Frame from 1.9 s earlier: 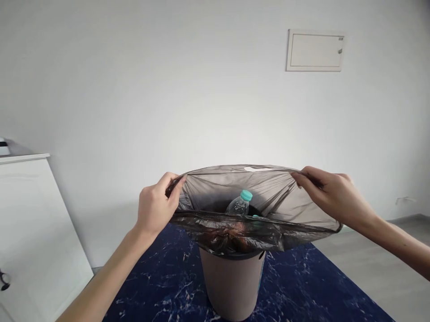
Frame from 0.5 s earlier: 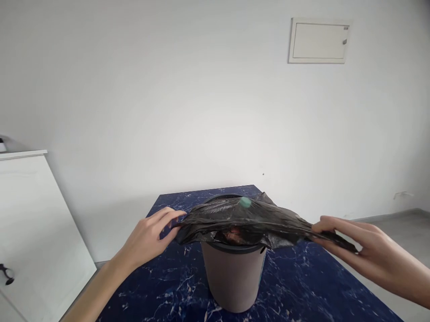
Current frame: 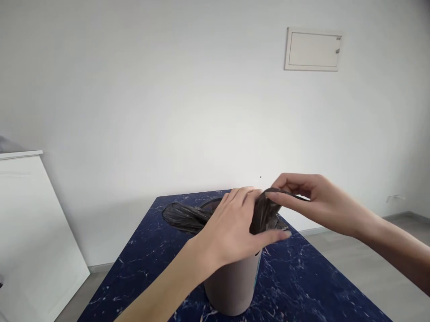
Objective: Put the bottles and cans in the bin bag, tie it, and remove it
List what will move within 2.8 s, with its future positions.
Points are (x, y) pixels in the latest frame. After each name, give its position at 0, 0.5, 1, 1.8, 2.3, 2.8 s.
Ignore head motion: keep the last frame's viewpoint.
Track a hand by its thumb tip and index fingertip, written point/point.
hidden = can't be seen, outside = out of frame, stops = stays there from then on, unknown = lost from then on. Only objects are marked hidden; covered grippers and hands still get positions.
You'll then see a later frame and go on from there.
black bin bag: (259, 213) (246, 222) (239, 224) (226, 224) (234, 225) (238, 224)
left hand: (293, 238)/(268, 197) (246, 194)/(253, 199) (209, 184)/(207, 180) (207, 180)/(206, 174) (233, 183)/(221, 166) (234, 202)/(242, 207)
right hand: (267, 194)/(270, 201) (263, 212)/(256, 176) (251, 186)/(244, 204) (220, 205)/(220, 188) (225, 191)/(223, 195) (230, 183)/(230, 196)

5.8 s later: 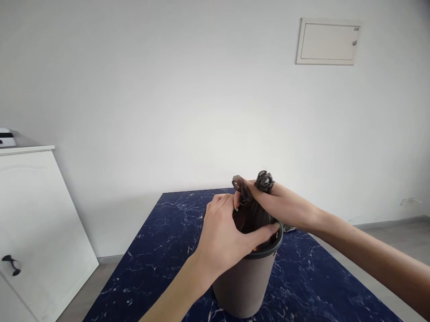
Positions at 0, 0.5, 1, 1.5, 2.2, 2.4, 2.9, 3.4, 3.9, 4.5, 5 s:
black bin bag: (253, 215) (253, 229) (251, 227) (247, 229) (243, 226) (245, 227) (245, 228) (247, 227) (247, 229) (241, 231) (240, 229)
left hand: (275, 226)/(250, 214) (242, 214)/(252, 221) (237, 208)/(243, 211) (244, 193)/(246, 193) (233, 196)/(232, 202) (223, 198)/(221, 205) (235, 194)/(232, 200) (237, 199)/(238, 198) (228, 205)/(228, 207) (177, 226)/(182, 232) (182, 249)/(185, 256)

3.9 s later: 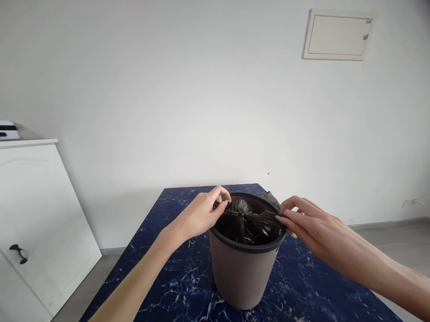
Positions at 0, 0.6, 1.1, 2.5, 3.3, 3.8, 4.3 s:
black bin bag: (247, 224) (241, 227) (240, 225) (385, 243) (340, 275) (338, 287) (336, 287)
left hand: (229, 200)/(229, 203) (178, 221)/(182, 227) (182, 243)/(185, 249) (189, 249)/(189, 258) stops
right hand: (282, 220)/(283, 227) (249, 216)/(236, 207) (242, 207)/(235, 210) (392, 195)/(414, 188) (362, 245)/(371, 238) (370, 269)/(380, 272) (412, 266)/(422, 263)

